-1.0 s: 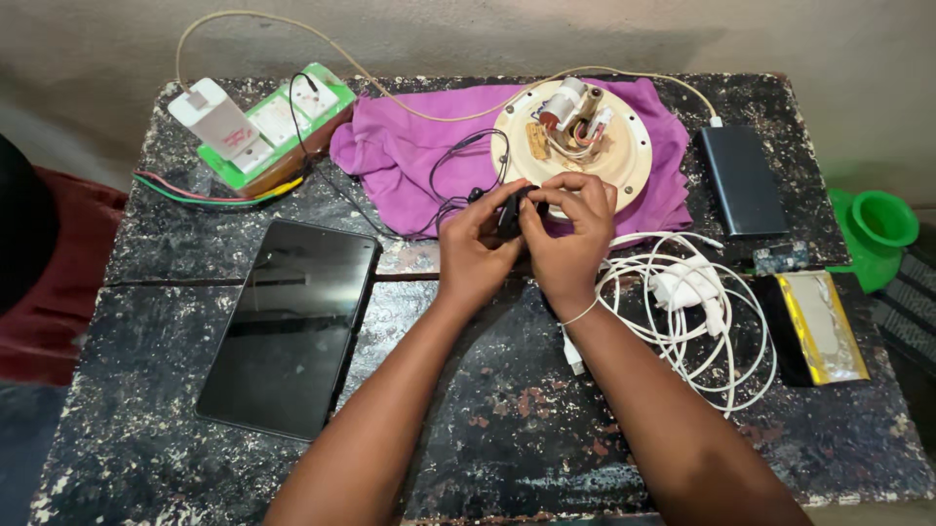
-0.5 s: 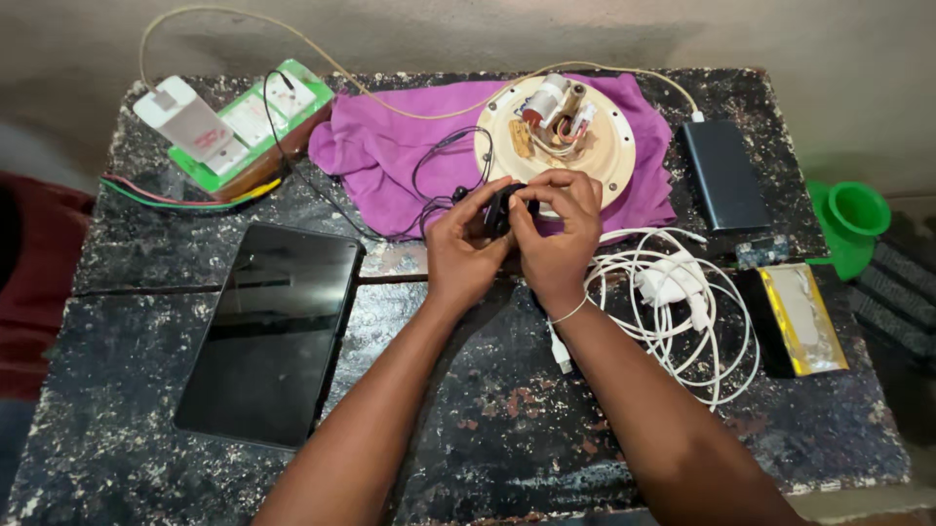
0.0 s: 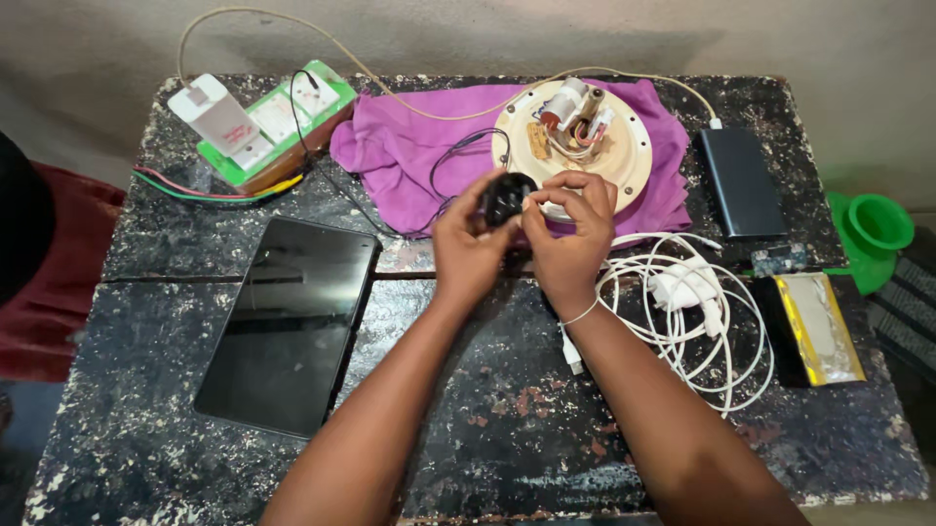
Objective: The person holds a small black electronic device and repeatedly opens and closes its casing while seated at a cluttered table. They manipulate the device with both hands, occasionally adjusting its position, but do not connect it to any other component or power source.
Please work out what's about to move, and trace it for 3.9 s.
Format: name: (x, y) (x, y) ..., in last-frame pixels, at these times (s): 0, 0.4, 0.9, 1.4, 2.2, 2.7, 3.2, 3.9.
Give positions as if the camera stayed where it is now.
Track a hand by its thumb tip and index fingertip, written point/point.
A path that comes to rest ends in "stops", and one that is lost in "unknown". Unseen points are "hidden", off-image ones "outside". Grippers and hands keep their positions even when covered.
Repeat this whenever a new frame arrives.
small black earbud case: (507, 199) (506, 200) (506, 201) (505, 200) (504, 198) (488, 202) stops
left hand: (519, 222)/(500, 173) (520, 218)/(496, 171) (517, 217)/(505, 171) (517, 217)/(507, 174) (524, 221)/(495, 159) (488, 229)/(475, 156) (485, 229)/(478, 160) (478, 224)/(475, 165)
right hand: (528, 204)/(535, 197) (523, 202)/(530, 195) (517, 206)/(523, 197) (517, 206)/(523, 196) (527, 211)/(515, 194) (520, 217)/(504, 201) (515, 218)/(504, 210) (498, 226)/(498, 209)

